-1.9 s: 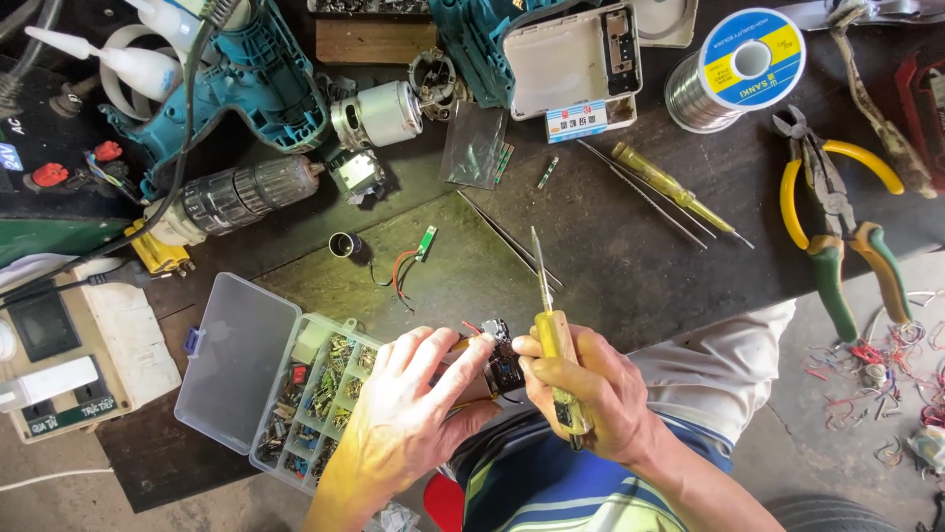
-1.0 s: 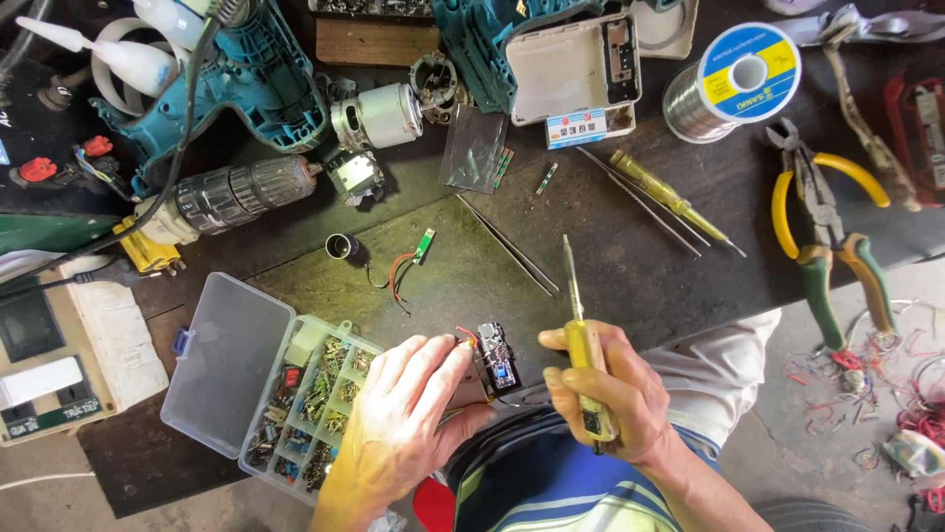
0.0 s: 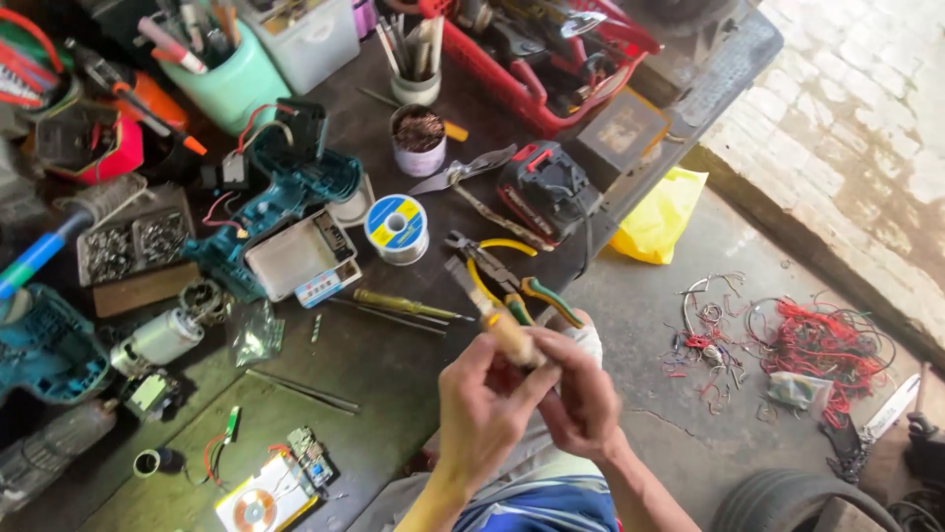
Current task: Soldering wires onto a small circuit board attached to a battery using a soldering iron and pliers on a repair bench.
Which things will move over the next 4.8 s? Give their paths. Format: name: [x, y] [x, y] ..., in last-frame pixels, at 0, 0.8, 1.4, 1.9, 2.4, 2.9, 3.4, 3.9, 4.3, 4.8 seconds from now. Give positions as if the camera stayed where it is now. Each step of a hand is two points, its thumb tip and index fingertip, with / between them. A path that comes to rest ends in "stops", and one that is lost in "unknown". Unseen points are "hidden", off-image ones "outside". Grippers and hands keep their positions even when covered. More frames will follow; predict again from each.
soldering iron with yellowish handle: [505, 331] [608, 186] [600, 178] [604, 182] [600, 181] [602, 182] [602, 182] hidden hidden hidden
flat battery with copper coil and attached circuit board: [275, 492] [275, 492] [275, 492] [275, 492] [275, 492] [275, 492] [275, 492] [290, 497] [292, 523] [293, 518]
long-nose pliers with green and yellow handles: [512, 287] [512, 287] [512, 287] [512, 287] [512, 287] [512, 287] [512, 287] [522, 290] [500, 404] [418, 498]
left hand: [557, 365]/[527, 373] [640, 247]/[622, 233] [567, 207]/[526, 163] [560, 231]/[536, 128] [575, 242]/[535, 154] [586, 256]/[523, 174] outside outside/[265, 497] outside outside/[303, 530]
right hand: [546, 387]/[546, 343] [611, 223]/[631, 196] [596, 218]/[618, 189] [604, 219]/[624, 184] [603, 215]/[619, 189] [603, 231]/[644, 184] [509, 329]/[535, 305] [524, 315]/[543, 305] [514, 446]/[514, 447] [427, 522]/[439, 513]

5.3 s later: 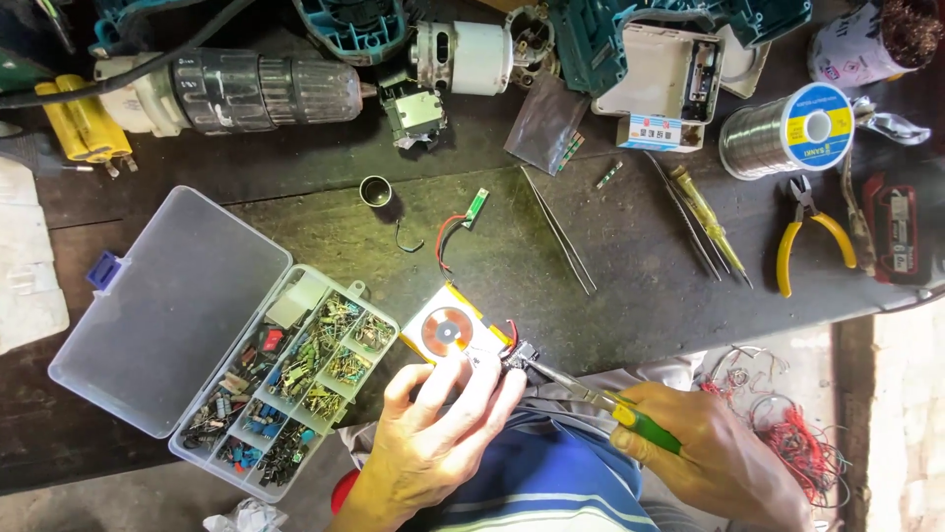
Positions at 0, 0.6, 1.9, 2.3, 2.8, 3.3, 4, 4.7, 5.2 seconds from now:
flat battery with copper coil and attached circuit board: [464, 338] [466, 341] [466, 348] [465, 348] [463, 345] [463, 340] [473, 341] [483, 362] [490, 335]
long-nose pliers with green and yellow handles: [614, 405] [644, 373] [586, 316] [584, 313] [585, 307] [661, 378] [628, 411] [656, 419] [738, 385]
left hand: [497, 401]/[518, 374] [510, 388]/[525, 369] [508, 372]/[525, 364] [508, 382]/[525, 366] [506, 382]/[523, 362] [505, 405]/[501, 374] [527, 418]/[519, 361] [493, 362]/[512, 370] [500, 379]/[520, 310]
right hand: [618, 438]/[618, 411] [634, 400]/[660, 405] [528, 352]/[572, 351] [523, 354]/[572, 347] [526, 352]/[575, 341] [648, 409]/[624, 404] [630, 443]/[639, 426] [657, 461]/[668, 427] [731, 432]/[757, 405]

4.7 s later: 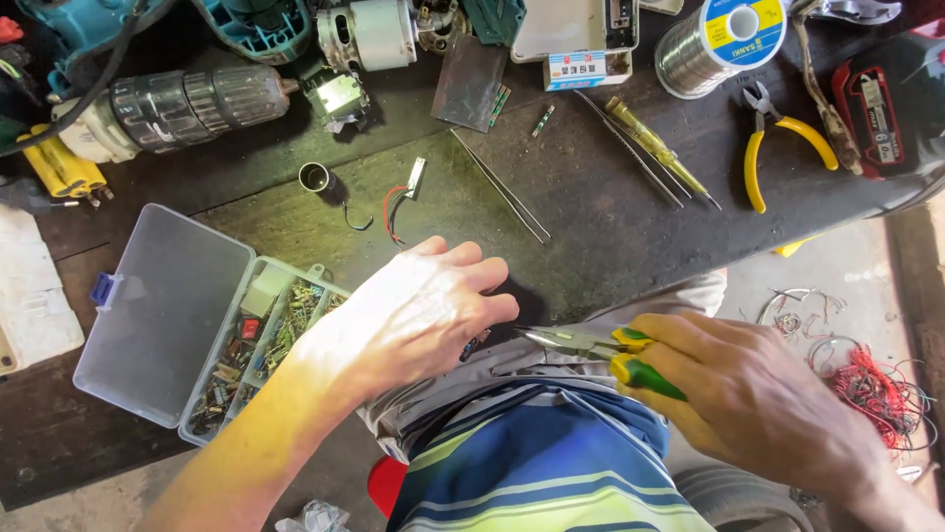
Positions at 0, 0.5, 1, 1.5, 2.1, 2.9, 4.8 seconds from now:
flat battery with copper coil and attached circuit board: [461, 328] [462, 295] [474, 302] [464, 305] stops
long-nose pliers with green and yellow handles: [617, 352] [702, 308] [626, 301] [558, 282] [545, 280] [539, 276] [556, 280]
left hand: [458, 322]/[475, 327] [461, 336]/[464, 266] [475, 263]/[477, 233] [462, 254]/[473, 254] [466, 253]/[477, 255] [450, 253]/[459, 261] [445, 256]/[458, 263]
right hand: [626, 394]/[634, 359] [705, 356]/[727, 325] [681, 286]/[696, 338] [607, 286]/[625, 305] [599, 286]/[622, 302] [610, 285]/[610, 345] [730, 301]/[746, 331]

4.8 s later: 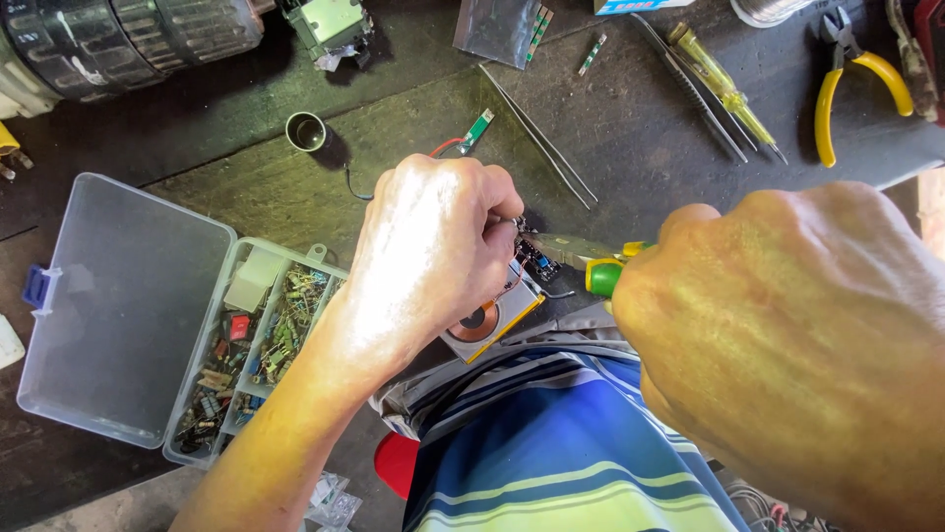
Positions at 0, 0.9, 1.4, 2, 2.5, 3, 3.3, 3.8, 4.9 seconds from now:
flat battery with copper coil and attached circuit board: [498, 299] [502, 299] [529, 288] [534, 290] [530, 282] [529, 272] stops
long-nose pliers with green and yellow handles: [608, 262] [619, 265] [717, 206] [741, 150] stops
left hand: [474, 237]/[489, 244] [478, 240]/[493, 242] [508, 242]/[514, 227] [519, 334]/[519, 283] [569, 321]/[564, 275] [557, 295]/[563, 270] stops
right hand: [836, 289]/[858, 326] [724, 305]/[718, 336] [728, 259]/[758, 243] [720, 182]/[791, 161] [571, 253]/[568, 249] [563, 249]/[571, 256] [566, 250]/[578, 260] stops

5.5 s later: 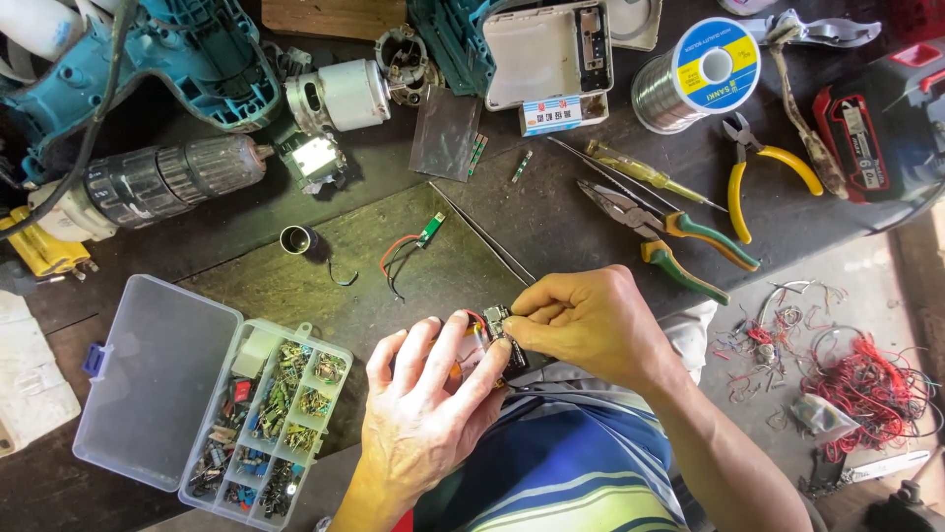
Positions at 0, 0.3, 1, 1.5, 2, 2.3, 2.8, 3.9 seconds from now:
flat battery with copper coil and attached circuit board: [478, 346] [475, 348] [471, 346] [468, 353] [469, 349] [470, 358] [495, 365] [481, 372]
left hand: [500, 375]/[502, 345] [494, 370]/[500, 346] [490, 370]/[497, 345] [488, 375]/[496, 350] [484, 370]/[494, 348] [488, 383]/[494, 355] [522, 401]/[484, 338] [512, 441]/[513, 421]
right hand: [516, 322]/[519, 326] [514, 326]/[520, 326] [515, 321]/[518, 327] [506, 327]/[511, 320] [509, 323]/[512, 320] [533, 334]/[529, 328] outside unknown

